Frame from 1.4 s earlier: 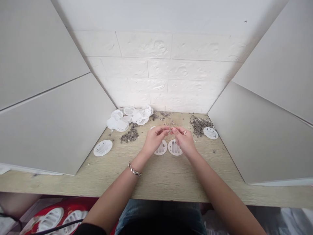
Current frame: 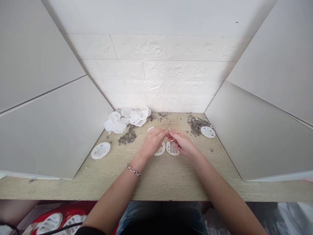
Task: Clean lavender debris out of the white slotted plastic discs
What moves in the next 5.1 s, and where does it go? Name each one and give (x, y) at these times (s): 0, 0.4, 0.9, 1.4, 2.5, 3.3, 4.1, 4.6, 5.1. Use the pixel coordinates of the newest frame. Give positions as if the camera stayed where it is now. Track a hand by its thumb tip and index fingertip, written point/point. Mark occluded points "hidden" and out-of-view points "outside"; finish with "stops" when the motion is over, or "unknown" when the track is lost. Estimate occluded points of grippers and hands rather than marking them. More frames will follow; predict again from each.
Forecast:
white slotted plastic disc: (151, 130) (151, 130) (155, 132) (164, 131) (169, 134) stops
left hand: (166, 135)/(169, 134) (160, 131)/(156, 120) (154, 133)/(150, 126) (163, 131)/(163, 126) (173, 139)/(171, 128) (173, 138)/(172, 127) stops
right hand: (168, 129)/(167, 137) (170, 128)/(172, 133) (169, 131)/(168, 130) (169, 131)/(167, 128) (171, 130)/(168, 130) (171, 131)/(169, 130) (172, 130)/(170, 130) (172, 131)/(170, 132) (172, 132)/(172, 133)

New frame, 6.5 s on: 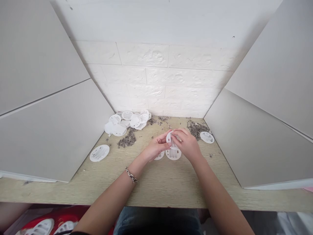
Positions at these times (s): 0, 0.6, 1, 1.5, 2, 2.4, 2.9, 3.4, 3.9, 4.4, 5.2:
left hand: (173, 144)/(172, 130) (173, 145)/(174, 133) (174, 146)/(174, 133) (173, 144)/(174, 132) (172, 143)/(173, 131) (172, 144)/(172, 131) (173, 144)/(175, 136) (172, 143)/(175, 137) (170, 141)/(174, 138) (169, 141)/(174, 138) (169, 138)/(174, 139)

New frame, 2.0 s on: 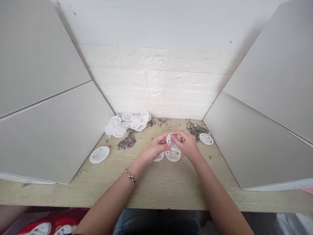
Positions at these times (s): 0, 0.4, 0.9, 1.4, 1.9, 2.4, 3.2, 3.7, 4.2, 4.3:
left hand: (172, 145)/(173, 132) (172, 145)/(173, 133) (173, 146)/(175, 137) (172, 144)/(175, 138) (171, 143)/(174, 139) (170, 142)/(174, 139) (170, 139)/(174, 140) stops

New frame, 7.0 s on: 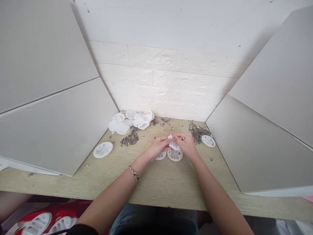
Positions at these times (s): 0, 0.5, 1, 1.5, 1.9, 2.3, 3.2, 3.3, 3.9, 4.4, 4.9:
left hand: (174, 139)/(176, 140) (173, 138)/(175, 140) (175, 139)/(177, 140) (175, 141)/(178, 141) (175, 139)/(176, 139) (174, 138)/(176, 138) (174, 139)/(176, 135) (174, 139)/(176, 135) (174, 139)/(176, 135) (174, 140)/(176, 136) (170, 136)/(172, 134)
right hand: (174, 136)/(172, 136) (174, 136)/(171, 136) (174, 135)/(172, 134) (174, 135)/(171, 137) (175, 133)/(171, 133) (174, 137)/(172, 135) (175, 136)/(172, 135) (175, 135)/(173, 135) (175, 136)/(172, 136) (175, 137)/(172, 138) (183, 130)/(181, 129)

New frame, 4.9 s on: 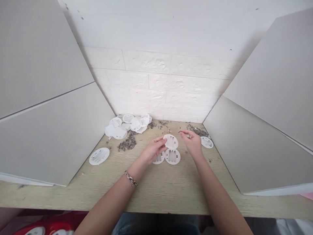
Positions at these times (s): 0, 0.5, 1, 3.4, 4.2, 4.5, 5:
white slotted plastic disc: (171, 142) (151, 126) (156, 129) (148, 127) (143, 125) (135, 124) (133, 123)
left hand: (168, 139)/(170, 137) (146, 128)/(146, 125) (152, 130)/(152, 127) (145, 129)/(145, 126) (139, 128)/(138, 124) (132, 127)/(131, 125) (130, 127)/(128, 125)
right hand: (181, 133)/(179, 132) (183, 130)/(179, 130) (189, 125)/(188, 126) (166, 123)/(166, 125) (165, 123)/(163, 124) (151, 129)/(152, 129) (147, 128)/(147, 130)

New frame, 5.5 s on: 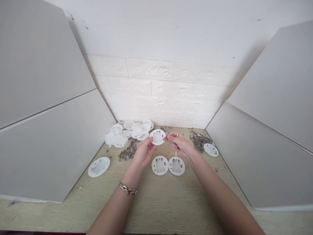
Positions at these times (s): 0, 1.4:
white slotted plastic disc: (157, 137) (171, 146)
left hand: (153, 138)/(154, 134) (170, 145)/(171, 140)
right hand: (166, 136)/(167, 138) (173, 142)/(169, 137)

